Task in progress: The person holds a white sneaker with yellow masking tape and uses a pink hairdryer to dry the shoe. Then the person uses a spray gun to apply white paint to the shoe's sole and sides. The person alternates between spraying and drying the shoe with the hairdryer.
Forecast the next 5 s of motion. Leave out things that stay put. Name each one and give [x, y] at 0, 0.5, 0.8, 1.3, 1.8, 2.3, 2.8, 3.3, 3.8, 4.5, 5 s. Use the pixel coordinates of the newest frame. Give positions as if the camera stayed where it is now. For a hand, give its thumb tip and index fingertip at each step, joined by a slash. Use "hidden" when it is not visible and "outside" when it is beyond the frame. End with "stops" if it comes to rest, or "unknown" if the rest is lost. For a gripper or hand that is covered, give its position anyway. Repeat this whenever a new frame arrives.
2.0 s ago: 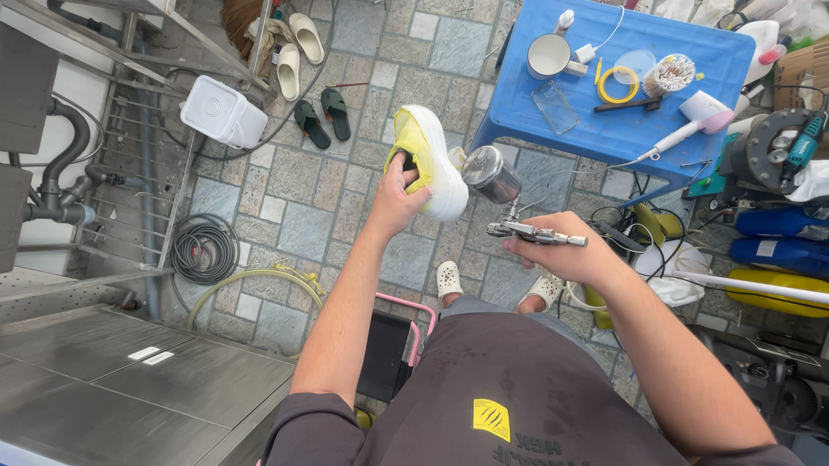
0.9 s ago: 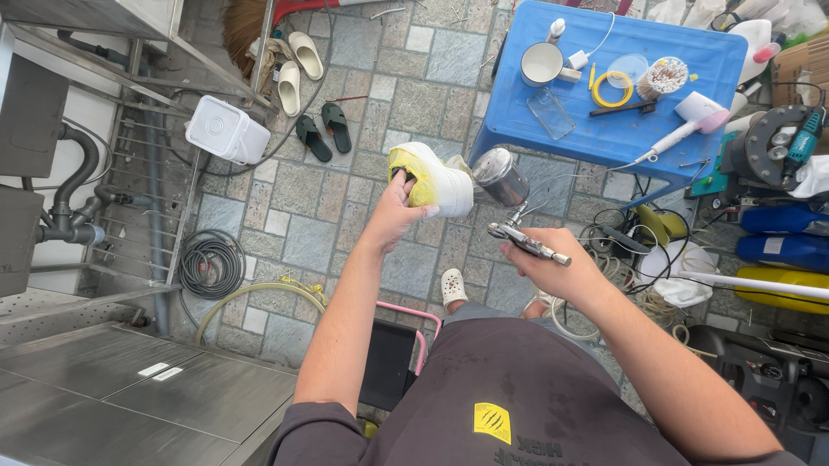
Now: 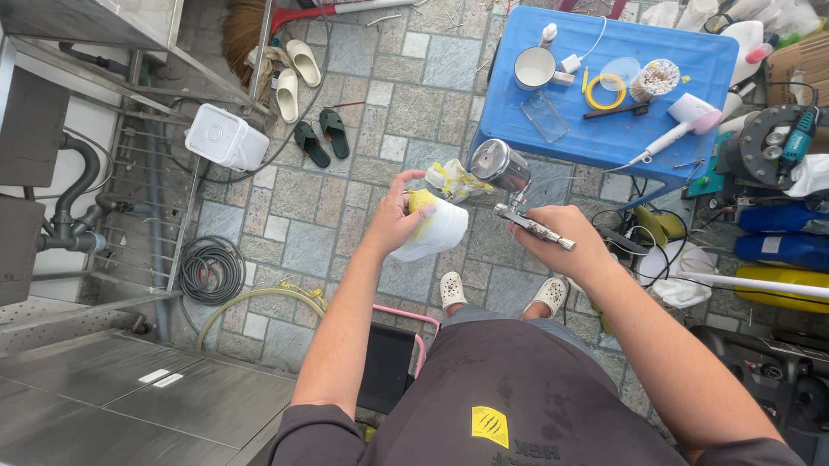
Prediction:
white sneaker with yellow masking tape: [429, 224] [434, 204] [445, 186] [456, 193] [438, 211] [440, 216] [432, 210] [428, 216] [424, 207] [565, 213] [690, 267]
metal spray gun with paint cup: [516, 205] [499, 222] [509, 212] [517, 201] [519, 228] [522, 192] [520, 248] [513, 221] [510, 262] [817, 401] outside
left hand: [432, 211]/[420, 176] [441, 200]/[416, 183] [440, 203]/[419, 183] [450, 216]/[432, 190] [429, 191]/[405, 156] [429, 192]/[412, 159] [416, 177]/[396, 147] [417, 172]/[394, 141] [399, 160]/[383, 138] [564, 168]/[583, 135] [717, 230]/[738, 203]
right hand: [512, 231]/[526, 235] [492, 250]/[504, 258] [496, 237]/[511, 255] [501, 224]/[514, 235] [510, 256]/[528, 270] [511, 217]/[530, 227] [515, 275]/[536, 282] [515, 251]/[532, 253] [518, 290]/[522, 281] [758, 383]/[756, 387] outside

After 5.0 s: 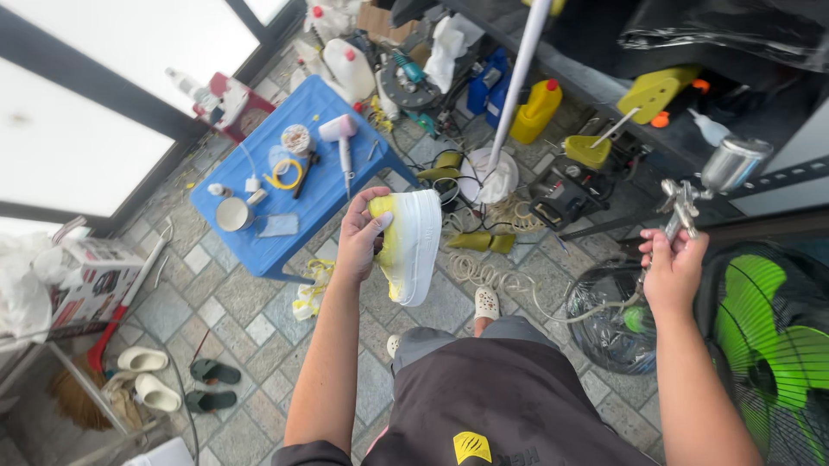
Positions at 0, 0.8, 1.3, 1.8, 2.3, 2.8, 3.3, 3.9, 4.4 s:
white sneaker with yellow masking tape: [409, 242] [488, 189] [505, 180] [504, 179] [481, 192] [478, 205] [452, 203] [362, 239] [310, 341]
metal spray gun with paint cup: [700, 193] [772, 181] [762, 188] [768, 191] [776, 198] [778, 187] [767, 182] hidden hidden
left hand: [389, 216]/[385, 192] [477, 159]/[477, 132] [488, 164]/[485, 134] [487, 168]/[487, 140] [464, 184]/[464, 155] [465, 195]/[463, 169] [435, 193]/[434, 170] [343, 232]/[327, 215] [293, 345]/[279, 354]
right hand: [658, 234]/[671, 232] [722, 193]/[724, 204] [724, 188]/[718, 201] [722, 193]/[713, 194] [734, 202]/[727, 209] [697, 186]/[712, 191] [677, 195]/[705, 206] [497, 190]/[503, 173] [434, 171]/[431, 151]

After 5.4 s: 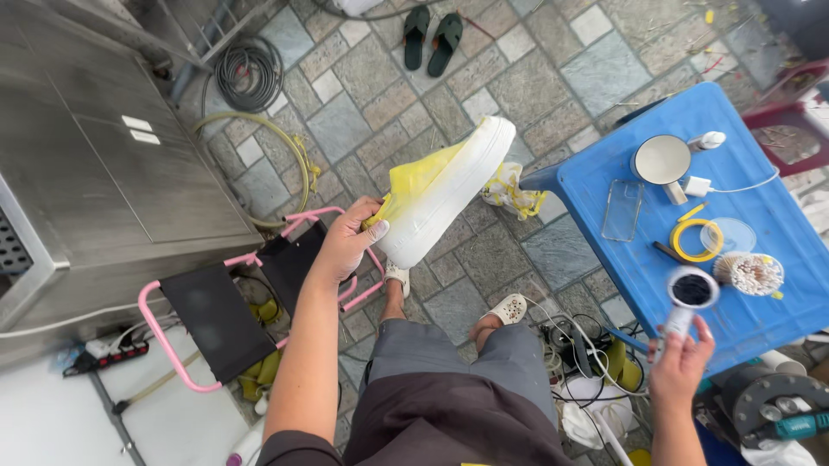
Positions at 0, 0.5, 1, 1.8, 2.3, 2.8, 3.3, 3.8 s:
white sneaker with yellow masking tape: [440, 190] [419, 175] [395, 176] [397, 180] [399, 178] [399, 180] [388, 193] [395, 195]
pink and white hairdryer: [690, 294] [562, 274] [330, 278] [355, 283] [320, 323] [266, 331] [346, 259] [342, 284]
left hand: [388, 225]/[393, 216] [360, 199]/[369, 190] [350, 202]/[356, 190] [350, 205]/[356, 198] [345, 203]/[350, 196] [339, 203]/[344, 194] [327, 212]/[330, 199] [339, 213]/[342, 203]
right hand: [672, 329]/[692, 315] [546, 276]/[568, 257] [425, 292]/[436, 272] [447, 291]/[466, 257] [431, 325]/[437, 296] [404, 334]/[407, 299] [460, 289]/[468, 254] [450, 313]/[450, 283]

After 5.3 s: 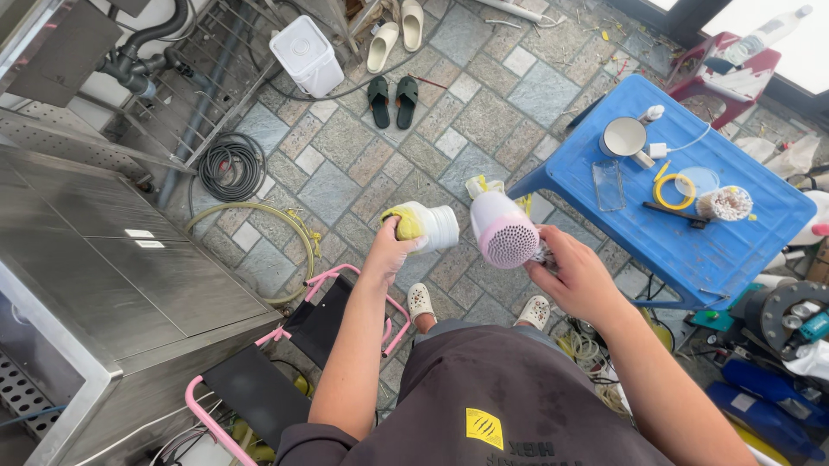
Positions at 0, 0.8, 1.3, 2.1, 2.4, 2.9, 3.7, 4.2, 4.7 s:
white sneaker with yellow masking tape: [422, 228] [437, 221] [437, 222] [427, 211] [425, 207] [404, 218] [422, 220] [437, 212] [446, 211]
pink and white hairdryer: [504, 230] [535, 241] [524, 279] [505, 293] [510, 295] [542, 280] [496, 303] [504, 247] [522, 255]
left hand: [425, 239]/[413, 216] [443, 227]/[422, 221] [412, 188]/[418, 186] [391, 157]/[404, 165] [369, 169]/[387, 171] [326, 220]/[351, 207] [399, 185]/[400, 189] [437, 193]/[419, 197] [447, 216]/[429, 208]
right hand: [531, 273]/[529, 243] [557, 265]/[553, 237] [549, 282]/[541, 257] [531, 290]/[519, 264] [547, 295]/[530, 266] [561, 297]/[556, 265] [530, 304]/[514, 278] [526, 274]/[528, 244] [540, 279]/[533, 254]

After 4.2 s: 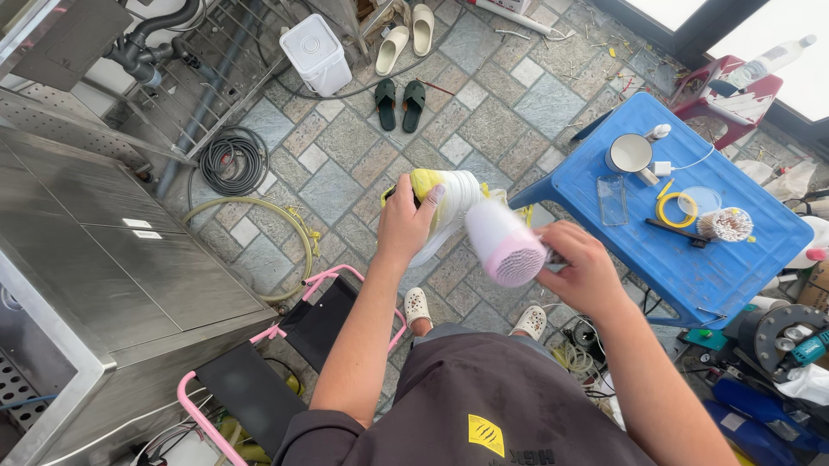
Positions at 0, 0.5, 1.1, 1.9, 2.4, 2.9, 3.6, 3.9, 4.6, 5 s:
white sneaker with yellow masking tape: [439, 206] [449, 206] [448, 211] [436, 194] [424, 206] [409, 202] [395, 212] [401, 214] [421, 229] [422, 232]
pink and white hairdryer: [505, 243] [521, 253] [530, 238] [532, 249] [532, 246] [497, 255] [495, 260] [516, 279] [534, 275] [539, 275]
left hand: [441, 187]/[422, 190] [449, 211]/[431, 202] [449, 223]/[439, 205] [443, 224]/[428, 189] [420, 225]/[407, 189] [412, 200]/[391, 169] [379, 182]/[372, 172] [367, 188]/[366, 186] [372, 220]/[382, 217] [376, 219]/[382, 214]
right hand: [525, 272]/[529, 241] [538, 278]/[533, 252] [538, 266]/[538, 242] [546, 269]/[547, 236] [545, 268]/[548, 240] [517, 274]/[514, 241] [511, 276]/[507, 247] [530, 286]/[527, 262] [546, 281]/[541, 257] [553, 284]/[551, 263]

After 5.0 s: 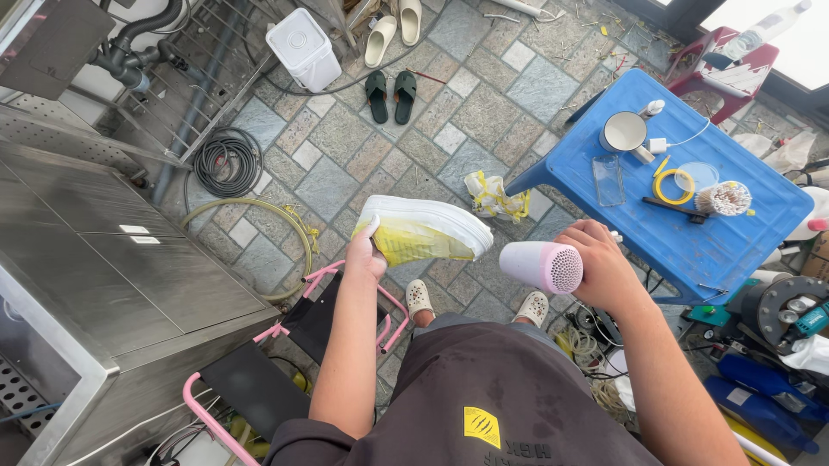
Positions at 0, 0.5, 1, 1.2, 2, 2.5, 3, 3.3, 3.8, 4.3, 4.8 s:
white sneaker with yellow masking tape: [422, 228] [421, 229] [411, 226] [409, 223] [415, 217] [397, 208] [415, 213] [416, 237] [426, 240] [431, 218] [436, 213]
pink and white hairdryer: [541, 265] [546, 271] [525, 269] [558, 270] [538, 247] [514, 274] [508, 248] [518, 223] [528, 213] [507, 232] [529, 197]
left hand: [375, 217]/[381, 212] [385, 213]/[382, 206] [384, 209]/[379, 200] [362, 207]/[370, 199] [360, 221]/[379, 214] [389, 208]/[392, 202] [412, 242]/[414, 215] [410, 209]/[408, 230] [421, 228]/[414, 235] [422, 223]/[403, 225] [401, 220]/[391, 223]
right hand: [556, 274]/[552, 253] [565, 278]/[556, 258] [540, 272]/[536, 254] [560, 276]/[557, 252] [546, 254]/[543, 230] [530, 282]/[524, 262] [524, 272]/[519, 248] [525, 264]/[527, 227] [530, 256]/[544, 224] [535, 279]/[523, 251] [534, 254]/[546, 215]

